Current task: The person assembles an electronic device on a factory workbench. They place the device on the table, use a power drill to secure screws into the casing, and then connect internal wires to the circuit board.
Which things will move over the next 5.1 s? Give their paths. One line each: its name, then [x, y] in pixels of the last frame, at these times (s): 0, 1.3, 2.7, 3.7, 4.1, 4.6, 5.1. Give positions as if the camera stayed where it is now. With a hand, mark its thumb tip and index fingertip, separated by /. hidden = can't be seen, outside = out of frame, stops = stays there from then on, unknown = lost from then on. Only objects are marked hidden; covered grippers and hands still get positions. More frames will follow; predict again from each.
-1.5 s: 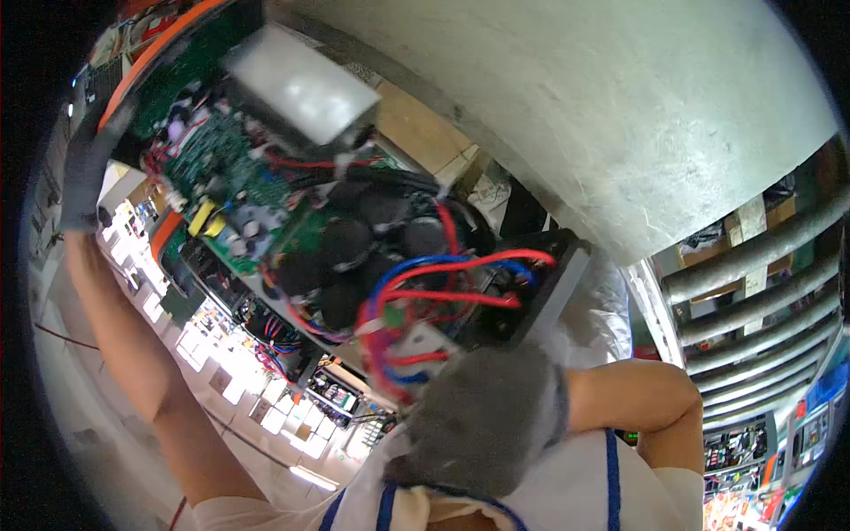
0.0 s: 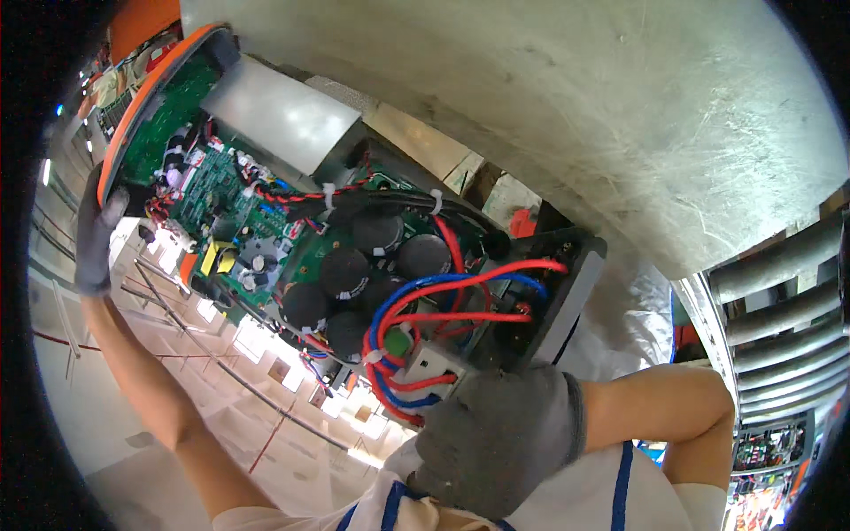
open welding machine chassis with orange end panel: [325, 232] [304, 337] [301, 342] [308, 345] [318, 365] [302, 349] [315, 372]
left hand: [110, 190]/[106, 163] [63, 305]/[78, 268] unknown
right hand: [457, 477]/[452, 450] [516, 440]/[506, 425] [514, 411]/[503, 402] [489, 295]/[492, 277] [504, 324]/[478, 315] [511, 322]/[496, 291] [538, 325]/[528, 299]

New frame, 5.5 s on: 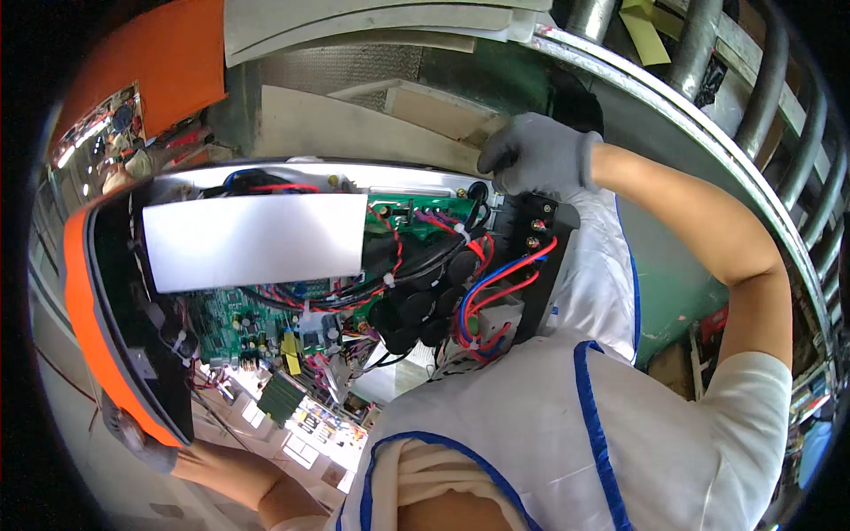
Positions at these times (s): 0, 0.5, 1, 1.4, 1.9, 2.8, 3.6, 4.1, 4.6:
open welding machine chassis with orange end panel: [319, 292] [308, 293] [313, 288] [284, 313] [211, 240] [257, 118] [289, 154] [276, 176] [227, 215]
left hand: [118, 411]/[108, 371] [101, 378]/[98, 343] [90, 363]/[86, 327] [83, 316]/[89, 278] [102, 204]/[115, 188] [144, 92]/[157, 86] [165, 151]/[175, 136] [171, 128]/[183, 118] [180, 117]/[190, 114]
right hand: [507, 182]/[497, 170] [507, 190]/[503, 185] [488, 176]/[486, 175] [506, 208]/[489, 177] [490, 193]/[506, 91] [534, 75]/[495, 95] [482, 111]/[470, 124] [477, 94]/[461, 121] [338, 173]/[369, 171]

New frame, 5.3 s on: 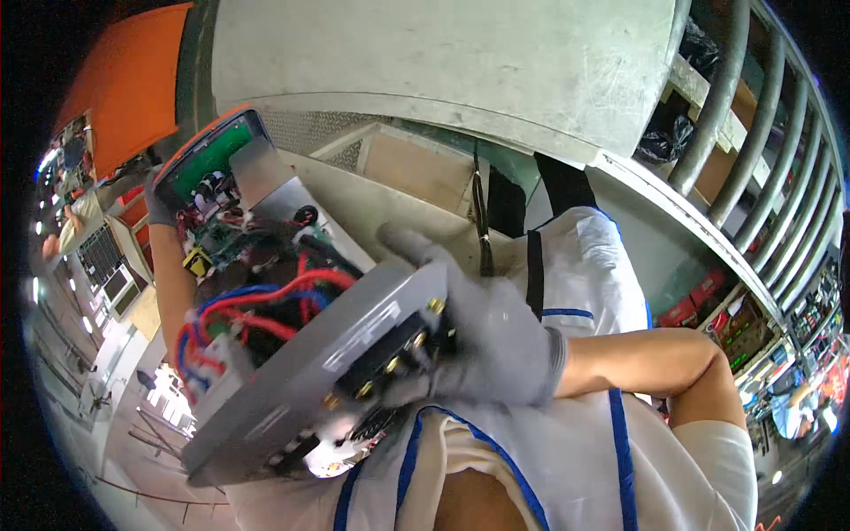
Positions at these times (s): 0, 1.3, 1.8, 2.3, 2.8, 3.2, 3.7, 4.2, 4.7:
open welding machine chassis with orange end panel: [299, 292] [321, 305] [316, 304] [327, 335] [326, 348] [401, 381] hidden hidden hidden
left hand: [158, 157]/[170, 152] [126, 196]/[133, 183] [172, 235]/[176, 232] [190, 247]/[203, 241] [191, 231]/[204, 221] [125, 230]/[136, 231] [706, 95]/[713, 84] [803, 310]/[800, 305] [800, 330]/[799, 321]
right hand: [392, 374]/[416, 229] [507, 350]/[489, 303] [531, 299]/[517, 288] [509, 358]/[501, 302] [489, 368]/[487, 326] [590, 313]/[606, 271] [741, 335]/[738, 323] [778, 331]/[777, 322] [790, 369]/[793, 365]

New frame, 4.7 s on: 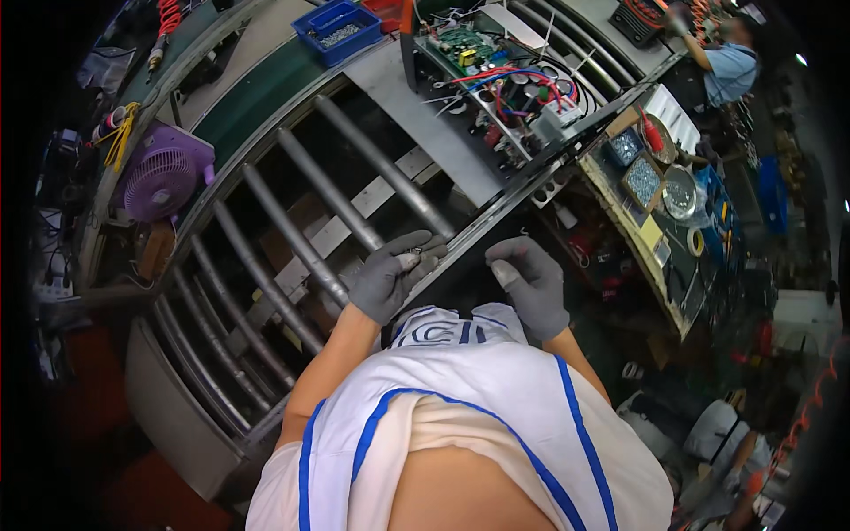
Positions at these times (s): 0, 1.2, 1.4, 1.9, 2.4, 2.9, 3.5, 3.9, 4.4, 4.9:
orange and black power drill: hidden [559, 109] [559, 109] [570, 49] outside outside outside [596, 5] [628, 27] outside
left hand: [415, 259]/[426, 238] [475, 103]/[485, 115] [471, 100]/[481, 114] [460, 164]/[473, 169] [433, 106]/[443, 106] [428, 86]/[441, 80] [422, 68]/[434, 67] [450, 53]/[460, 56] [385, 150]/[395, 158] [428, 125]/[435, 136]
right hand: [498, 269]/[497, 257] [614, 139]/[618, 129] [594, 133]/[594, 124] [551, 139]/[549, 127] outside outside [611, 5]/outside [615, 21]/outside [636, 18]/[616, 16] outside

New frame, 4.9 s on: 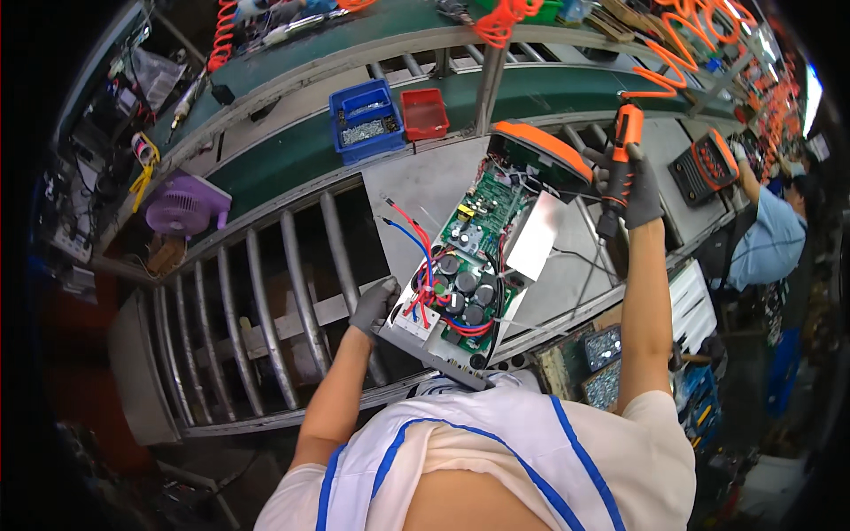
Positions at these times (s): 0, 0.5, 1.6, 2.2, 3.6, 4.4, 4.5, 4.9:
open welding machine chassis with orange end panel and loose wires: [478, 252] [485, 258] [485, 258] [485, 258] [567, 286] [574, 272] [577, 274] [580, 278]
orange and black power drill: [620, 166] [488, 51] [430, 73] [403, 86] [410, 115] [382, 160] [385, 159] [402, 149]
left hand: [392, 274]/[395, 288] [425, 176]/[431, 189] [440, 189]/[448, 200] [438, 191]/[442, 199] [541, 149]/[551, 154] [532, 143]/[545, 156] [534, 145]/[546, 156] [541, 154]/[548, 158]
right hand: [633, 144]/[606, 139] [487, 11]/[466, 21] [415, 37]/[394, 40] [377, 51]/[358, 61] [338, 97]/[355, 101] [329, 167]/[352, 163] [334, 165]/[355, 161] [351, 152]/[366, 150]

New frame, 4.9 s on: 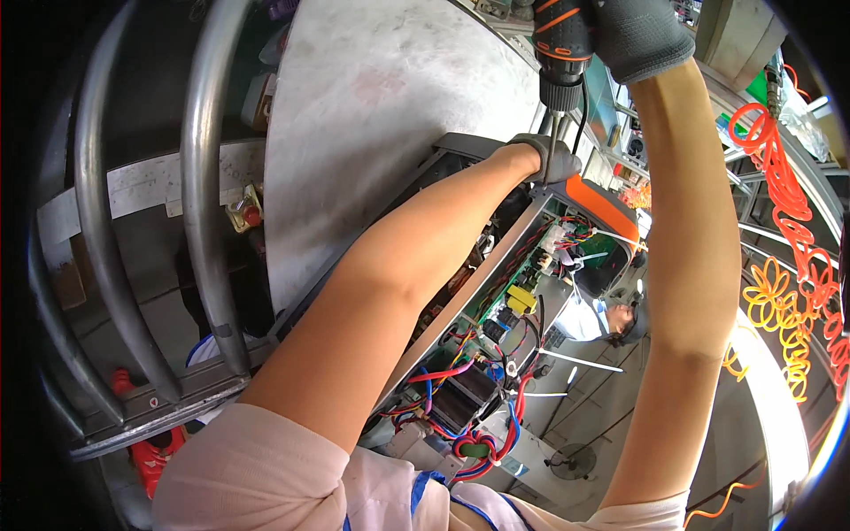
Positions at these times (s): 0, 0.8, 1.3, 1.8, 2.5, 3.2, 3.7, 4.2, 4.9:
open welding machine chassis with orange end panel and loose wires: [486, 313] [486, 314] [486, 316] [482, 319] [477, 324] [499, 298] [512, 306] [512, 308] [508, 318]
orange and black power drill: [563, 37] [558, 46] [557, 48] [551, 57] [539, 70] [615, 7] [616, 45] [590, 59] [593, 71]

